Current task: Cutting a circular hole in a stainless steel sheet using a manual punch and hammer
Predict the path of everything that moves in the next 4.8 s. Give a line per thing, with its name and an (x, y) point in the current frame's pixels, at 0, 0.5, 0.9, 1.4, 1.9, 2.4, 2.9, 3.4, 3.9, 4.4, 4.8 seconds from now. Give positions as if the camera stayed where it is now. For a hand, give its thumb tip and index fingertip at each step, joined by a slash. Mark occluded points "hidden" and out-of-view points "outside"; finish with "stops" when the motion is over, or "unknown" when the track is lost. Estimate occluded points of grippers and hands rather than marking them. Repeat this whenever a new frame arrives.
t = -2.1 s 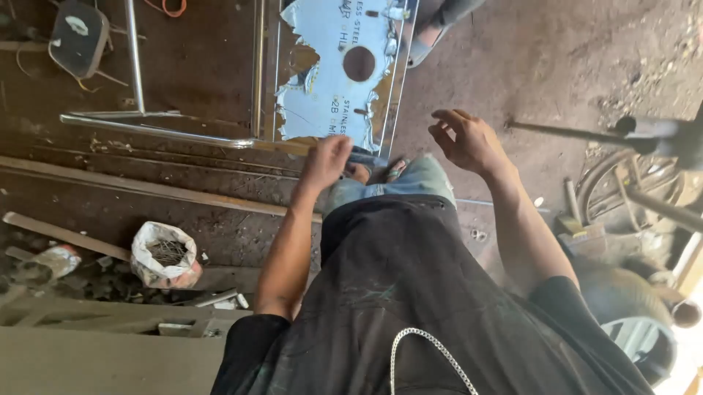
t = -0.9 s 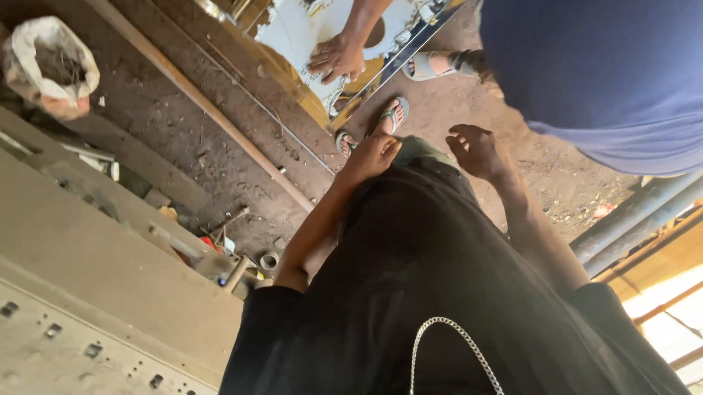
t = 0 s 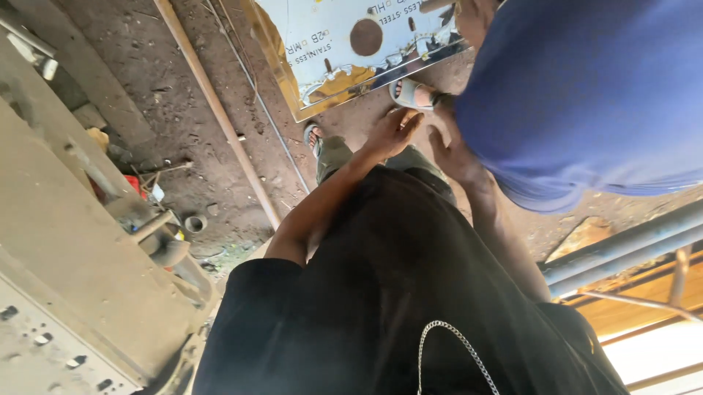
left hand: (423, 114)/(422, 115) (435, 98)/(438, 97) (421, 70)/(426, 62) (431, 30)/(436, 35) outside outside/(458, 4) (485, 46)/(454, 8) (486, 20)/outside (469, 5)/(451, 1) outside outside/(446, 0)
right hand: (428, 127)/(434, 105) (440, 131)/(441, 121) (434, 131)/(437, 121) (420, 96)/(435, 62) (479, 20)/outside (471, 8)/outside (468, 10)/(470, 14) (496, 10)/outside outside outside outside

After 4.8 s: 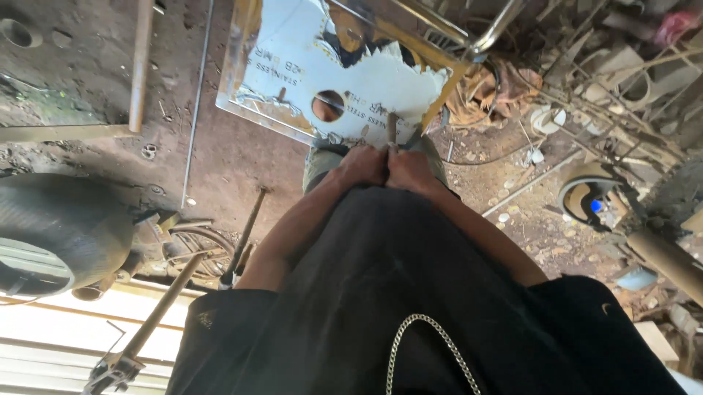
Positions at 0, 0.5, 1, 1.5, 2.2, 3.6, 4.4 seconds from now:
right hand: (391, 174)/(393, 149) (390, 179)/(396, 150) (384, 187)/(394, 150) (383, 183)/(394, 150) (388, 181)/(396, 147) (390, 176)/(401, 159) (391, 182)/(397, 149)

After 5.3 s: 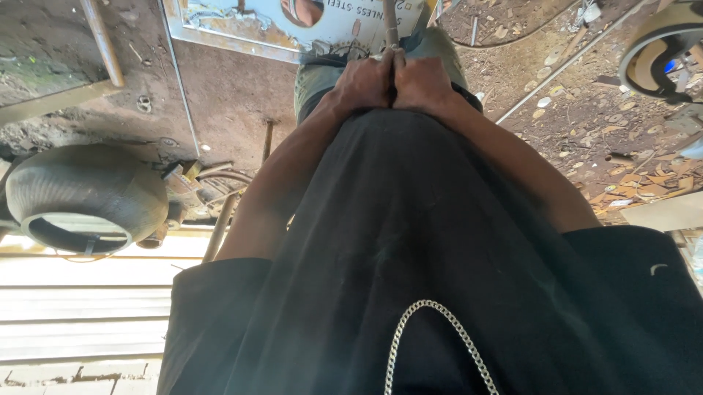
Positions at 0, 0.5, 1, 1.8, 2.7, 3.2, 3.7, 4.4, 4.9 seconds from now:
left hand: (395, 91)/(398, 53) (396, 87)/(389, 67) (402, 84)/(393, 56) (404, 78)/(392, 48) stops
right hand: (391, 94)/(397, 47) (398, 96)/(398, 64) (404, 79)/(407, 67) (402, 78)/(403, 43) (402, 71)/(401, 39) (401, 75)/(402, 42) (399, 75)/(402, 41) (397, 79)/(404, 40) (405, 77)/(405, 43)

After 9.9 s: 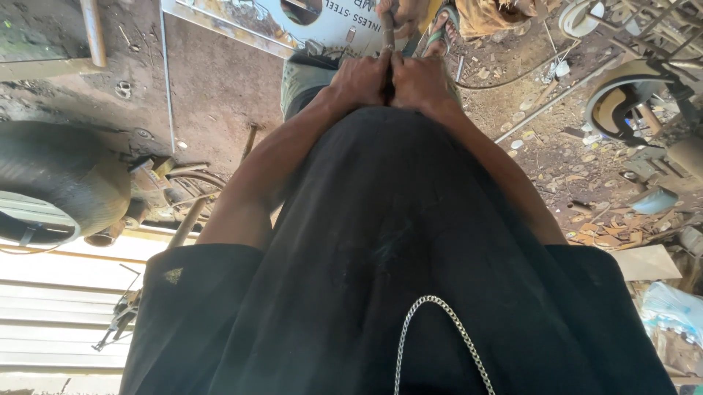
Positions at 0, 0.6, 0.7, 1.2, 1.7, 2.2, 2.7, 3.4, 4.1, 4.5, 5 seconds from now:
metal punch rod: (388, 36) (387, 32) (388, 29) (387, 21) stops
left hand: (390, 91)/(391, 48) (391, 80)/(391, 43) (395, 75)/(391, 46) (395, 71)/(387, 42) (393, 65)/(389, 39) stops
right hand: (387, 89)/(393, 54) (386, 76)/(397, 56) (390, 78)/(398, 52) (398, 68)/(396, 41) (400, 71)/(399, 42) (402, 71)/(398, 44) (400, 76)/(400, 43) (398, 69)/(402, 43) (401, 73)/(397, 44) stops

